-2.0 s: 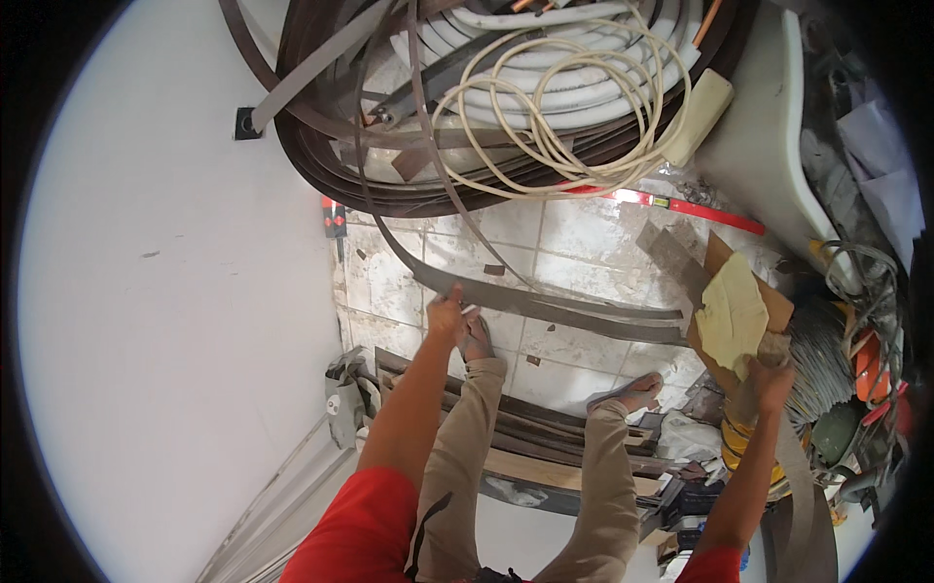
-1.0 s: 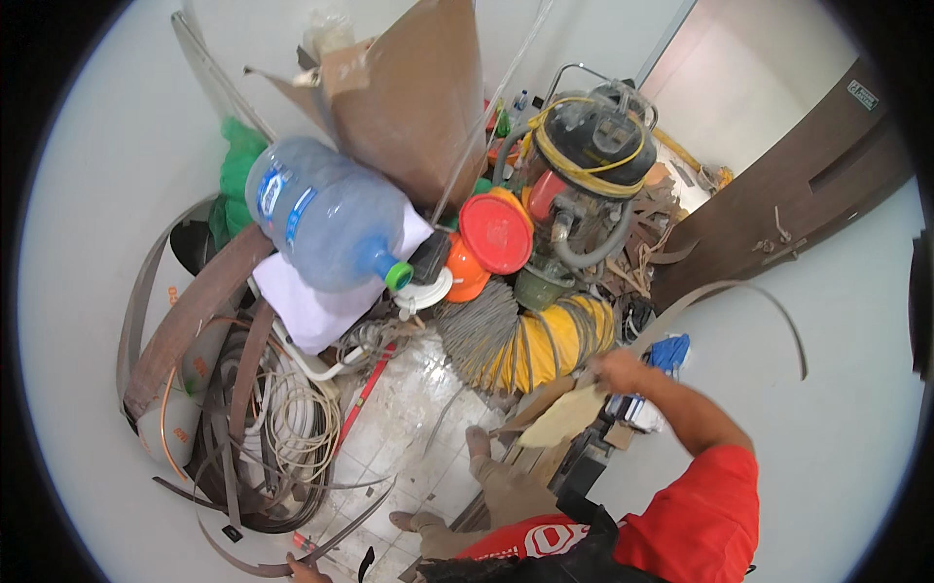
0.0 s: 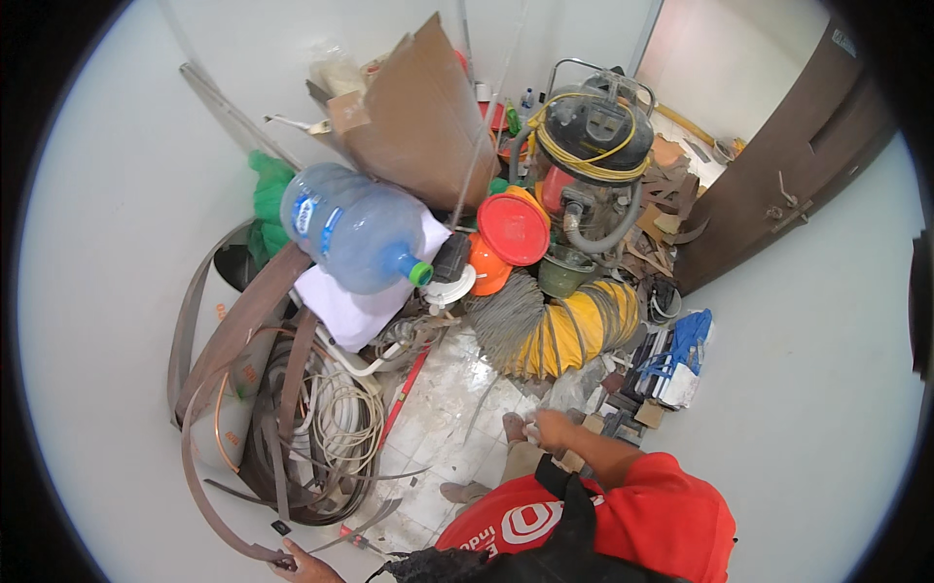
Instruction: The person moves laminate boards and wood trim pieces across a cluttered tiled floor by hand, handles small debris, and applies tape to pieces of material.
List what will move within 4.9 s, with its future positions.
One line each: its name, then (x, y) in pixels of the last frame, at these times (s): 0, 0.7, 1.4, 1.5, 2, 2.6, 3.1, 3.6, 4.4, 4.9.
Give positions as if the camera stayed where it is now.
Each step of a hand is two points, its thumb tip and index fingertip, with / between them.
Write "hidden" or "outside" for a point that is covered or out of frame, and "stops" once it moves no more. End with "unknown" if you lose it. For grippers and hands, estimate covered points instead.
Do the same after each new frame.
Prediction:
long wide grey-brown laminate strip: (219, 525) (271, 562) (285, 582) outside outside outside (435, 503) (713, 193) hidden hidden
left hand: (285, 542)/(271, 556) outside outside outside outside outside (388, 545)/(368, 530) (409, 549)/(393, 545) (449, 531)/(444, 532) (481, 498)/(481, 501)
right hand: (524, 435)/(529, 417) (308, 500)/(255, 455) (379, 565)/(328, 545) (379, 565)/(328, 556) (410, 579)/(398, 576) (430, 548)/(419, 541) (513, 445)/(507, 444) (730, 189)/(729, 174) (499, 404)/(501, 396) (469, 350)/(454, 336)

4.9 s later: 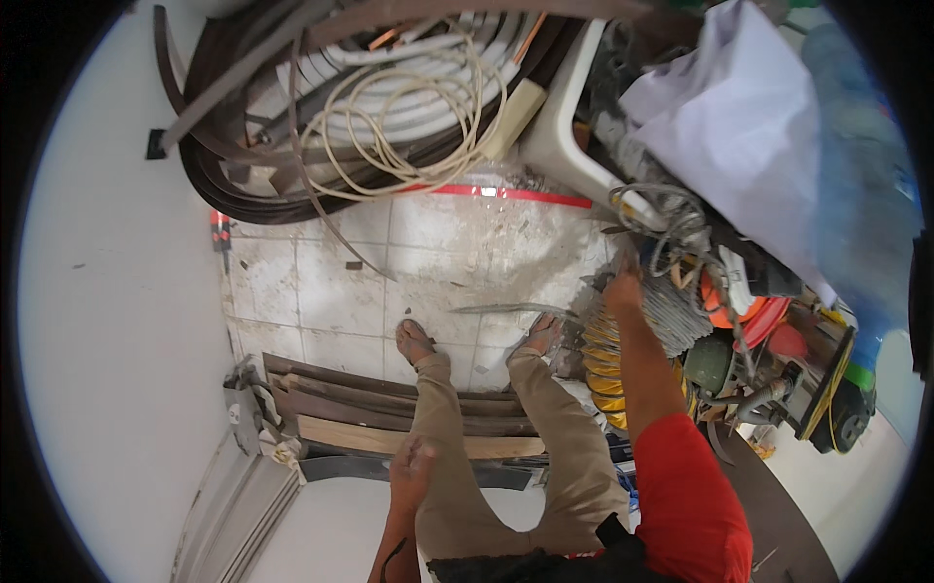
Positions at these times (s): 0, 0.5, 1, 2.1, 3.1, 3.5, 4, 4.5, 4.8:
dusty brown laminate strip: (614, 230) (614, 230) (592, 235) (599, 278) (599, 283) (502, 303) (428, 334) (435, 339) (417, 341)
narrow curved grey trim strip: hidden hidden hidden hidden (599, 228) (599, 228) (611, 233) (591, 228) (565, 248)
left hand: (427, 452)/(413, 438) (442, 451)/(424, 443) (437, 444)/(420, 438) (435, 448)/(419, 439) (441, 442)/(425, 430) (480, 373)/(465, 342) (354, 393)/(349, 394) (368, 405)/(356, 406) (361, 409)/(358, 401)
right hand: (607, 281)/(621, 251) (602, 241)/(601, 235) (596, 234)/(596, 228) (602, 272)/(606, 268) (554, 323)/(555, 320) (438, 436)/(423, 428) (583, 232)/(582, 225) (553, 258)/(544, 245) (492, 316)/(476, 299)

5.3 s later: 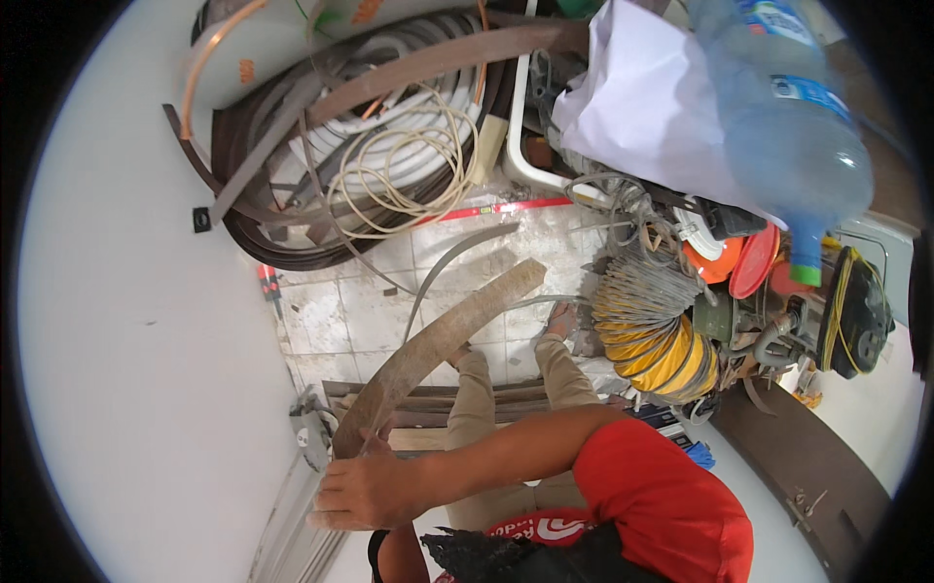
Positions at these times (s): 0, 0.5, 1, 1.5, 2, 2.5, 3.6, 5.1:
dusty brown laminate strip: (416, 357) (392, 406) (402, 414) (434, 411) (433, 405) (374, 402) outside (865, 470)
narrow curved grey trim strip: (416, 303) (391, 434) (388, 383) (414, 354) (412, 351) (352, 381) hidden (870, 471)
small grey laminate scrap: hidden hidden hidden (594, 267) (574, 251) (471, 330) outside hidden
left hand: (384, 437)/(384, 426) (335, 474)/(329, 452) (324, 449)/(314, 441) (354, 462)/(353, 462) (355, 457)/(357, 458) (315, 459)/(307, 443) outside/(763, 579) (771, 447)/(784, 374)
right hand: (345, 520)/(321, 510) outside (476, 274)/(474, 260) (597, 271)/(595, 266) (586, 265)/(581, 263) (506, 330)/(499, 322) unknown

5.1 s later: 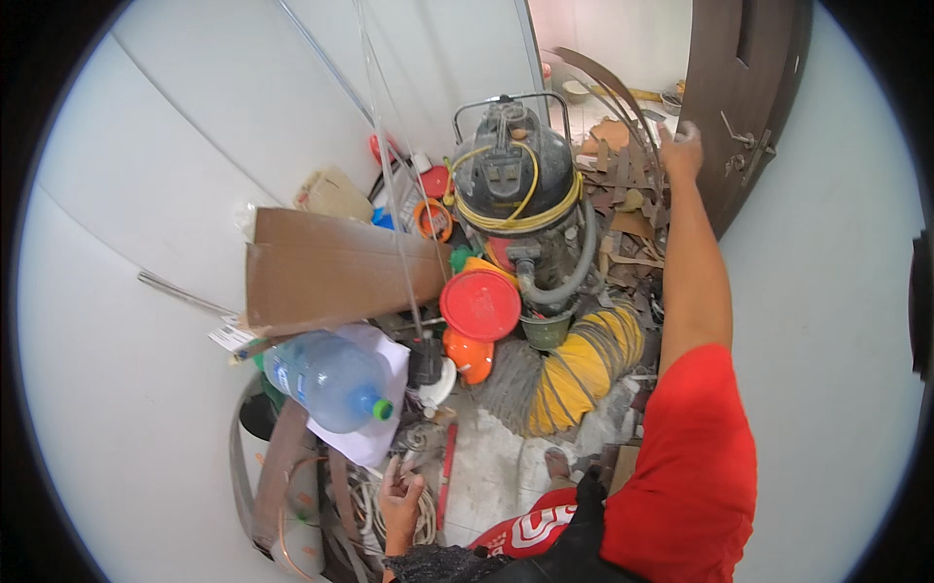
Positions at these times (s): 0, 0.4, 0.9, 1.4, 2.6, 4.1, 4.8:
long thin brown edging strip: (422, 559) (422, 559) (422, 559) (422, 559) (422, 559) (402, 564) (394, 578)
left hand: (415, 484)/(390, 464) (448, 578)/(435, 569) outside outside outside outside outside
right hand: (635, 141)/(659, 138) (573, 499)/(579, 493) (588, 582)/(588, 578) outside outside (457, 554)/(463, 549) (441, 569)/(438, 566)

